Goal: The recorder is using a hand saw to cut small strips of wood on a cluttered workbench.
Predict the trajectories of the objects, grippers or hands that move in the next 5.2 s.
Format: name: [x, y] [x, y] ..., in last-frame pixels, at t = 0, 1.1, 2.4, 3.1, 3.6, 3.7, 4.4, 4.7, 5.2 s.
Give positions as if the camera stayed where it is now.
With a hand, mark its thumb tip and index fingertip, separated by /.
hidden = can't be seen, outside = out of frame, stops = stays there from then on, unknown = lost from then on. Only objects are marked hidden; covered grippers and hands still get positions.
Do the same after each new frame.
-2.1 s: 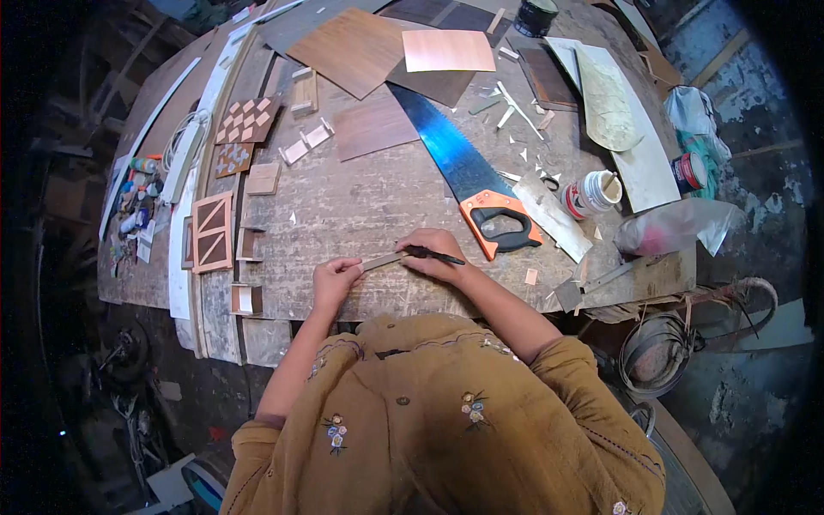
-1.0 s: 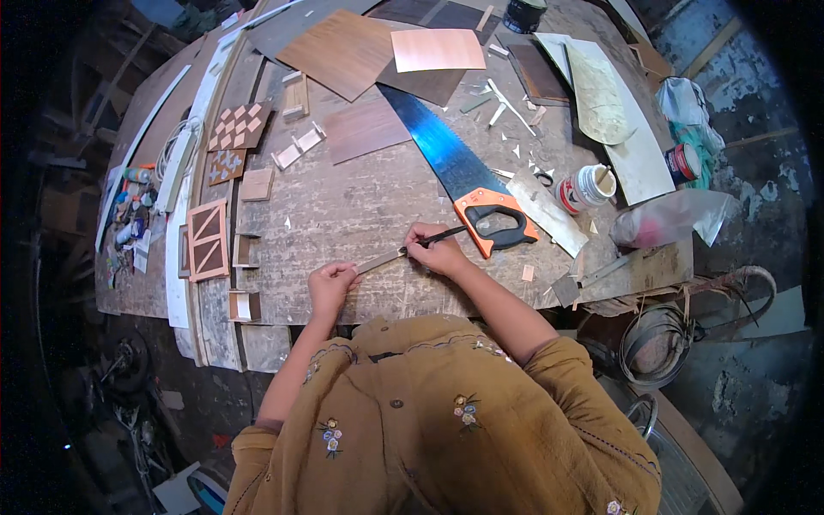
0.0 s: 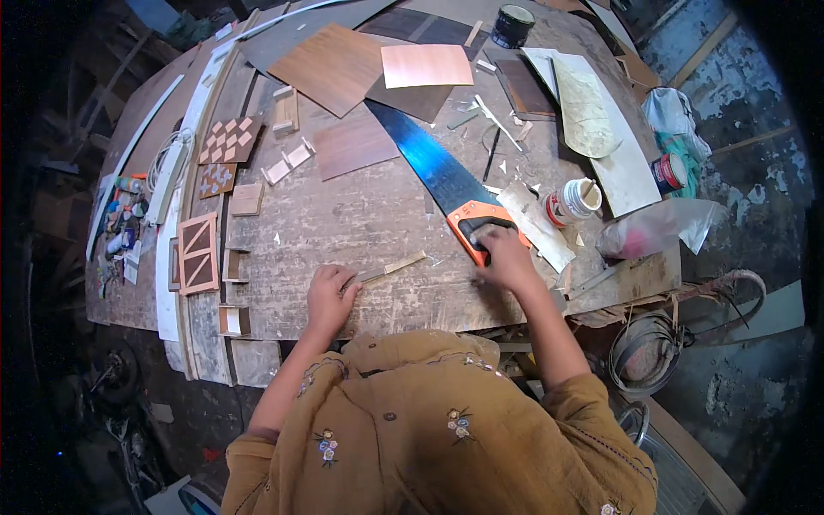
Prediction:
hand saw with orange handle: [451, 184] [445, 332] [460, 348] [453, 356] [453, 359] [455, 355] [455, 353] [456, 341] [452, 365]
long light wood strip: [398, 265] [436, 310] [470, 310] [467, 310] [469, 314] [472, 310] [472, 319] stops
short dark wood strip: [368, 276] [339, 261] stops
left hand: [358, 289]/[351, 272] [415, 308]/[415, 298] [449, 306]/[448, 300] stops
right hand: [480, 265]/[484, 242] [455, 407]/[465, 409] [432, 414]/[438, 421] [426, 422]/[433, 432] [425, 430]/[432, 440] [423, 427]/[430, 437] [425, 425]/[430, 431] [428, 416]/[433, 423] [419, 443]/[425, 453]

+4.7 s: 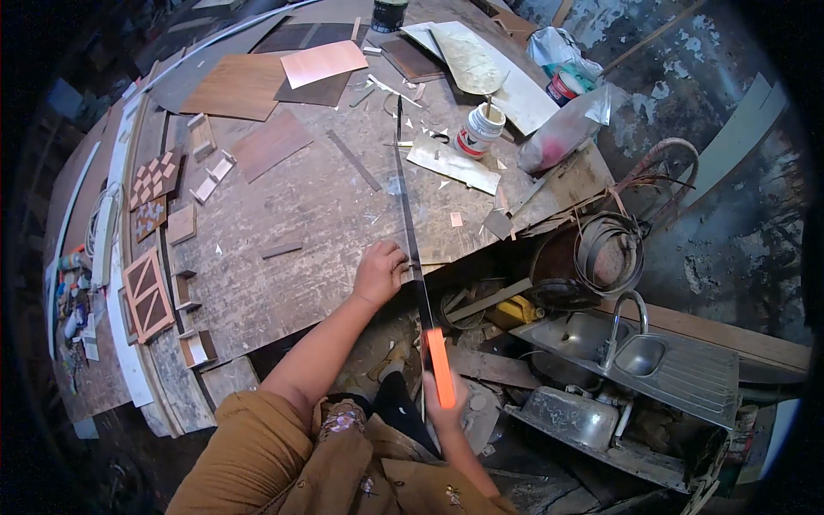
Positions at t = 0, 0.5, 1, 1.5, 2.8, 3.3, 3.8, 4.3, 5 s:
hand saw with orange handle: [418, 277] [425, 307] [423, 312] [419, 292] [422, 299] [421, 307] [420, 308] [429, 303] [425, 297]
left hand: [406, 266]/[404, 262] [405, 263]/[403, 260] [403, 263]/[400, 259] [403, 264]/[400, 261] [401, 258]/[399, 255] [393, 281]/[392, 241] unknown
right hand: [426, 376]/[434, 382] [429, 410]/[440, 419] [426, 414]/[436, 421] [422, 393]/[432, 397] [434, 398]/[442, 403] [428, 406]/[438, 412] [423, 404]/[435, 414] [440, 406]/[448, 407] [432, 397]/[443, 401]

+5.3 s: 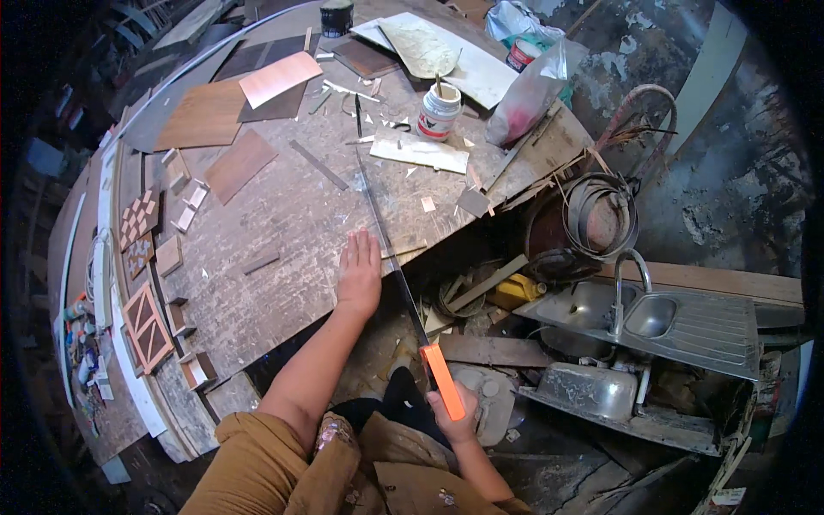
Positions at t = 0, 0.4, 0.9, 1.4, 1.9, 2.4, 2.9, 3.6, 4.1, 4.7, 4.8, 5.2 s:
hand saw with orange handle: [403, 288] [402, 289] [402, 283] [403, 283] [404, 294] [410, 300] [411, 305] [402, 276] [401, 260] [395, 250] [397, 253] [392, 246]
left hand: [370, 266]/[370, 238] [371, 266]/[370, 239] [372, 266]/[372, 237] [371, 271]/[373, 237] [380, 259]/[379, 250] [381, 256]/[380, 251] [382, 257]/[380, 252] [384, 260]/[383, 257] [385, 259]/[383, 256] [384, 257]/[383, 253] stops
right hand: [427, 392]/[440, 395] [425, 394]/[440, 397] [425, 388]/[437, 390] [423, 385]/[436, 390] [426, 395]/[437, 400] [434, 400]/[446, 403] [431, 403]/[439, 402] [425, 382]/[435, 383] [422, 368]/[431, 369] [412, 350]/[425, 356] [415, 359]/[427, 363] [412, 344]/[423, 347]

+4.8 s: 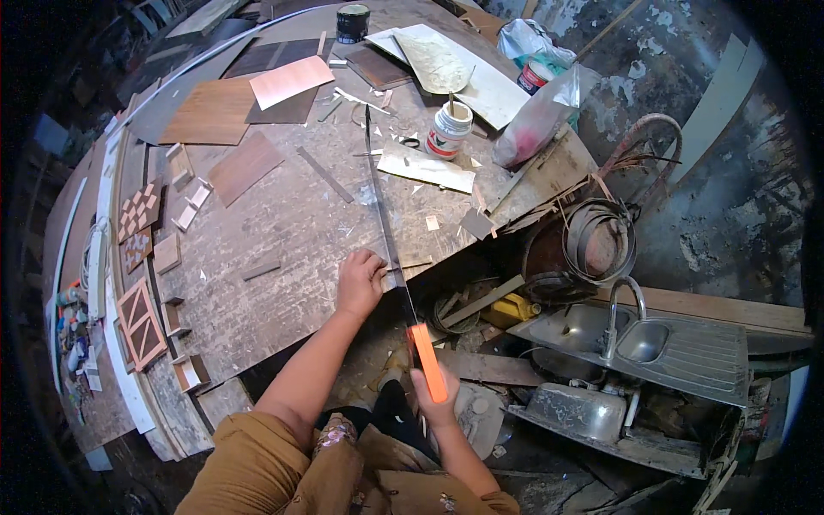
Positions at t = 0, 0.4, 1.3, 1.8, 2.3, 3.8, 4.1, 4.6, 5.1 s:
hand saw with orange handle: [398, 270] [393, 264] [402, 282] [408, 306] [404, 306] [398, 302] [401, 312] [397, 294] [399, 300]
right hand: [410, 376]/[422, 381] [408, 362]/[419, 365] [417, 381]/[427, 383] [428, 407]/[437, 409] [417, 408]/[429, 410] [402, 408]/[417, 411] [409, 415]/[424, 417] [402, 391]/[412, 390] [410, 397]/[421, 401]

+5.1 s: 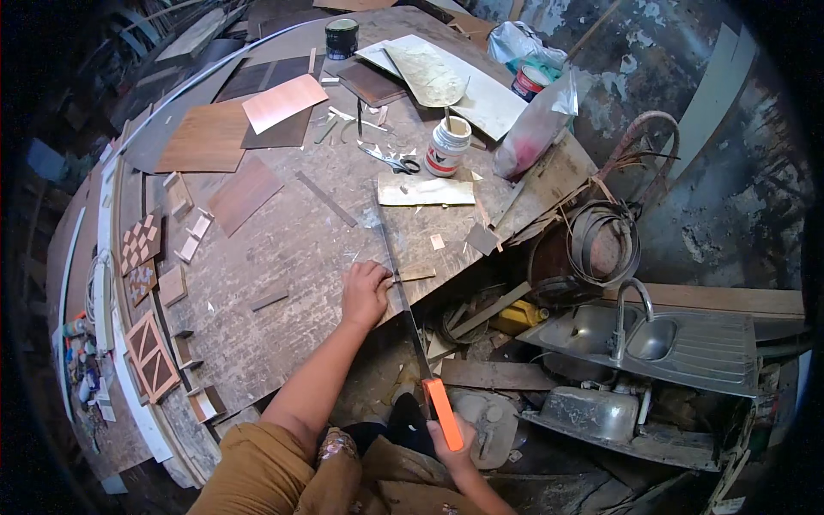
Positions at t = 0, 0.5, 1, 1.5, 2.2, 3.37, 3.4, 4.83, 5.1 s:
hand saw with orange handle: [409, 319] [412, 324] [402, 300] [412, 320] [410, 333] [407, 303] [405, 304] [414, 325] [411, 329]
right hand: [426, 415]/[437, 417] [431, 425]/[441, 426] [418, 402]/[429, 404] [434, 423]/[444, 423] [428, 432]/[443, 433] [430, 406]/[442, 409] [429, 406]/[441, 410] [439, 428]/[449, 425] [431, 432]/[444, 431]

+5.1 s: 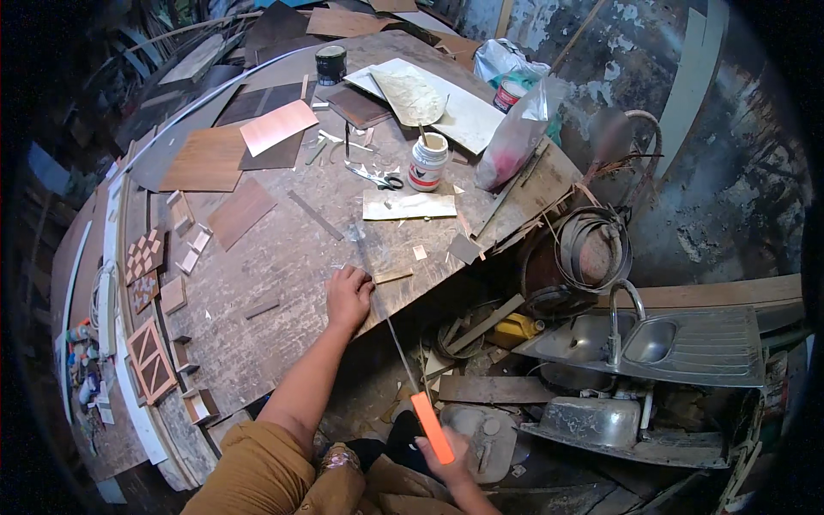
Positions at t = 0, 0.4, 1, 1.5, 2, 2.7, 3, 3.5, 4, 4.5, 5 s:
hand saw with orange handle: [395, 337] [395, 335] [397, 344] [407, 355] [390, 295] [381, 288] [381, 292] [392, 329] [398, 336] [399, 340] [394, 324]
right hand: [417, 438]/[431, 438] [418, 439]/[434, 442] [419, 445]/[433, 446] [438, 456]/[448, 456] [413, 393]/[425, 397] [400, 380]/[414, 386] [399, 390]/[412, 395] [413, 430]/[426, 431] [426, 437]/[437, 436] [428, 442]/[441, 445] [419, 424]/[432, 427]

